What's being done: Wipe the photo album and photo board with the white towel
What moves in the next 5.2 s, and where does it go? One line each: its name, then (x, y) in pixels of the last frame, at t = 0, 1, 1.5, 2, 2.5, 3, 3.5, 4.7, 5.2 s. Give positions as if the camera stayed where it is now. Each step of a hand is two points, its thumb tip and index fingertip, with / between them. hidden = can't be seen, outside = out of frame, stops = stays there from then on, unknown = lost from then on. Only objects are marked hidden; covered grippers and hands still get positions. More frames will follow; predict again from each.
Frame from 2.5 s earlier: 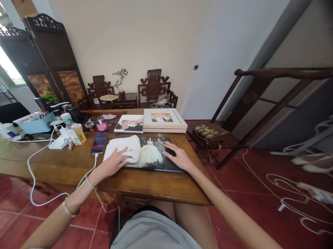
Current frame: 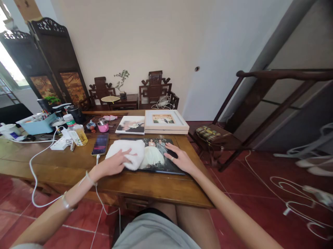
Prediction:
white folded towel: (127, 153) (126, 152) (131, 143) (137, 162) (136, 139) (146, 165) (141, 145) (151, 138) (145, 138)
left hand: (119, 165)/(133, 169) (119, 163)/(132, 166) (126, 151)/(135, 155) (133, 172)/(143, 178) (138, 148)/(146, 149) (144, 176)/(156, 181) (146, 160)/(153, 161) (153, 144)/(159, 147) (149, 139)/(153, 141)

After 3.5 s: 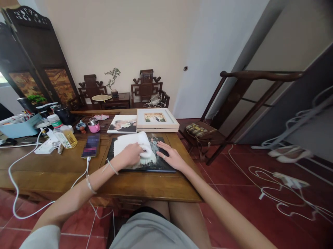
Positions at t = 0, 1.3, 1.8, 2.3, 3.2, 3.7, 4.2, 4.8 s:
white folded towel: (133, 145) (143, 137) (138, 138) (138, 150) (137, 142) (139, 165) (129, 142) (126, 140)
left hand: (139, 160)/(145, 161) (145, 144)/(152, 146) (141, 139)/(145, 141) (140, 162)/(149, 161) (141, 150)/(146, 153) (137, 180)/(150, 180) (129, 154)/(139, 154) (127, 149)/(137, 148)

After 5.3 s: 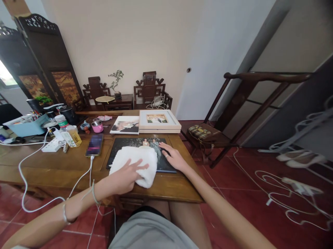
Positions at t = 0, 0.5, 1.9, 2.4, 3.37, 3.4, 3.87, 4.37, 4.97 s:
white folded towel: (135, 163) (120, 138) (117, 158) (119, 138) (144, 160) (146, 164) (142, 148) (144, 143) (146, 138)
left hand: (128, 177)/(145, 179) (118, 148)/(129, 149) (110, 171)/(124, 174) (116, 145)/(124, 148) (143, 176)/(156, 177) (144, 182)/(158, 183) (143, 160)/(155, 162) unknown

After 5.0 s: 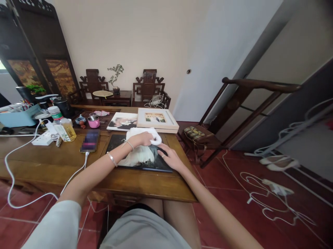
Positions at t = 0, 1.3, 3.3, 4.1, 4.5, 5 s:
white folded towel: (144, 136) (139, 161) hidden (120, 134) (125, 155) (124, 138)
left hand: (151, 144)/(151, 144) (141, 176)/(150, 176) unknown

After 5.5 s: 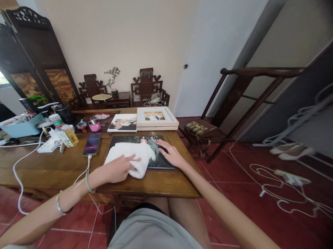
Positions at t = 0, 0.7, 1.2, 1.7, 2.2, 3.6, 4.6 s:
white folded towel: (129, 157) (116, 153) (114, 138) (115, 161) (116, 141) hidden (119, 145)
left hand: (124, 170)/(137, 175) (108, 166)/(121, 170) (111, 148)/(121, 147) (107, 176)/(124, 181) (114, 152)/(126, 151) unknown

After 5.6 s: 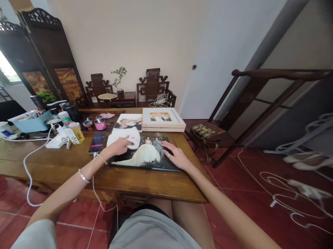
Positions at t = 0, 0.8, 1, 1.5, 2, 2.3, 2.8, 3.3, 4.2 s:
white folded towel: (125, 138) (131, 139) (131, 141) (143, 162) (138, 143) (142, 156) (140, 140) (141, 142) (143, 145)
left hand: (124, 149)/(135, 150) (132, 150)/(142, 150) (133, 152)/(142, 150) (141, 176)/(152, 180) (142, 157)/(149, 159) (141, 167)/(151, 170) (142, 151)/(152, 150) unknown

